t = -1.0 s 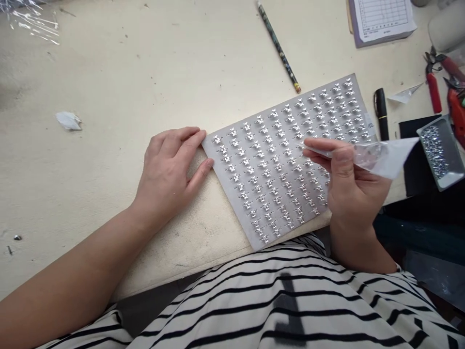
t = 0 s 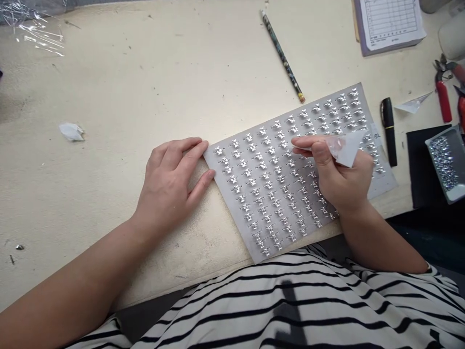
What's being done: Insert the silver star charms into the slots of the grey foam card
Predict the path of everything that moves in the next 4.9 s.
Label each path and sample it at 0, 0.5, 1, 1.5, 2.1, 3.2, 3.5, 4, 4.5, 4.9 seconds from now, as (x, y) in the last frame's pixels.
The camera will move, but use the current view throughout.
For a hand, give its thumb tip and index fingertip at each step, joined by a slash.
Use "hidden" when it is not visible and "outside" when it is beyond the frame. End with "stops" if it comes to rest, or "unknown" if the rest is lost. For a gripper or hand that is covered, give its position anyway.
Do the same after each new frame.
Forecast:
translucent glue piping cone: (341, 147) (359, 147) (334, 146) (354, 139) (342, 131) (338, 138) (332, 138) (384, 139) (385, 103) (364, 107)
right hand: (315, 147)/(300, 142) (323, 147)/(310, 132) (311, 145)/(297, 137) (321, 134)/(311, 122) (319, 130)/(306, 122) (310, 137)/(294, 131) (308, 137)/(292, 132) (342, 136)/(323, 125) (360, 100)/(331, 105) (345, 107)/(323, 109)

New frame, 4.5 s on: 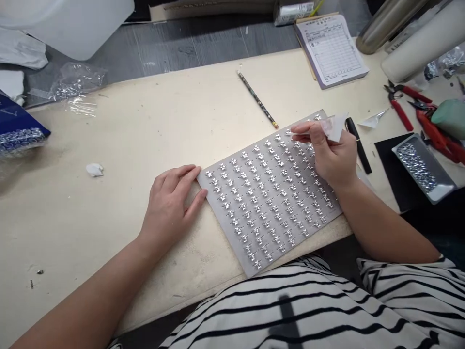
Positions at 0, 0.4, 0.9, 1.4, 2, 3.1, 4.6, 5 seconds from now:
translucent glue piping cone: (331, 128) (318, 131) (328, 128) (328, 125) (344, 116) (351, 112) (356, 108) (371, 104)
right hand: (311, 127)/(294, 131) (303, 133)/(289, 134) (311, 129)/(296, 129) (313, 125)/(297, 128) (328, 118)/(312, 120) (337, 113)/(321, 116) (342, 107)/(328, 113) (356, 103)/(336, 114)

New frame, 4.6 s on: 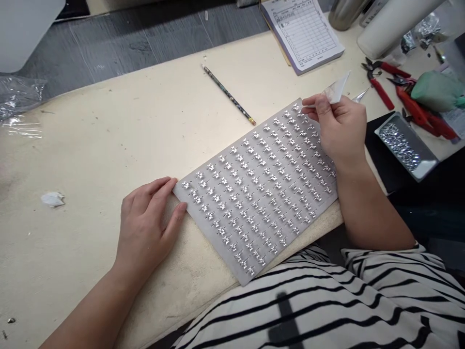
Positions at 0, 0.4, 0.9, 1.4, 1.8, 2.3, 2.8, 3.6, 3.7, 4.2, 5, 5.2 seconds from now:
translucent glue piping cone: (333, 93) (347, 87) (340, 91) (342, 91) (333, 96) (338, 97) (320, 108) (315, 117) (313, 118) (326, 118) (302, 133) (299, 134)
right hand: (318, 93)/(306, 101) (332, 88)/(314, 102) (325, 93)/(310, 107) (326, 95)/(307, 106) (319, 100)/(302, 111) (318, 102)/(301, 110) (305, 112)/(291, 118) (298, 122)/(283, 127) (296, 123)/(282, 128) (303, 123)/(288, 123) (284, 139)/(271, 144) (283, 140)/(271, 144)

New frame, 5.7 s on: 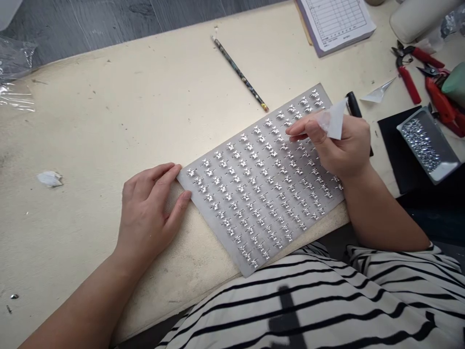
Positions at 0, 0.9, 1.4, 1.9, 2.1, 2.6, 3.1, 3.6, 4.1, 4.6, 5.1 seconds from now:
translucent glue piping cone: (329, 120) (318, 141) (327, 137) (310, 143) (326, 137) (323, 123) (351, 107) (335, 102) (359, 87) (344, 92) (371, 77)
right hand: (305, 129)/(291, 133) (294, 147)/(281, 152) (299, 143)/(286, 148) (294, 148)/(283, 159) (302, 141)/(289, 150) (305, 133)/(292, 140) (324, 117)/(305, 128) (321, 112)/(303, 128) (343, 96)/(316, 119) (334, 100)/(312, 123) (359, 83)/(330, 110)

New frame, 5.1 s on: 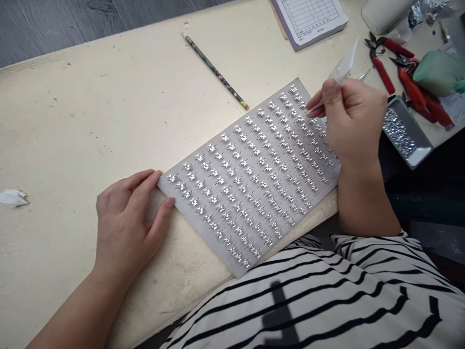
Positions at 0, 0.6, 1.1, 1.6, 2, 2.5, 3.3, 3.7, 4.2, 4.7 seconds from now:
translucent glue piping cone: (341, 70) (353, 62) (353, 64) (404, 41) (398, 96) (373, 102) (383, 109) (357, 114) (371, 118) (349, 125)
right hand: (330, 76)/(308, 104) (341, 70)/(314, 99) (342, 69)/(318, 96) (396, 52)/(337, 80) (371, 100)/(340, 107) (354, 110)/(329, 114) (358, 114)/(332, 117) (339, 122)/(316, 125) (347, 124)/(323, 125) (330, 133)/(308, 135)

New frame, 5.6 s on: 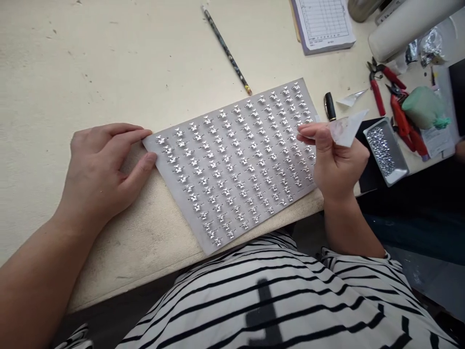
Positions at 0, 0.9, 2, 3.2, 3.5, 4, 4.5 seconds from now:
translucent glue piping cone: (344, 130) (329, 137) (319, 148) (319, 155) (296, 182) (263, 199) (245, 202)
right hand: (319, 133)/(300, 133) (307, 137)/(292, 136) (293, 147)/(280, 147) (287, 156)/(275, 147) (331, 177)/(268, 164) (270, 192)/(244, 155) (236, 192)/(216, 168)

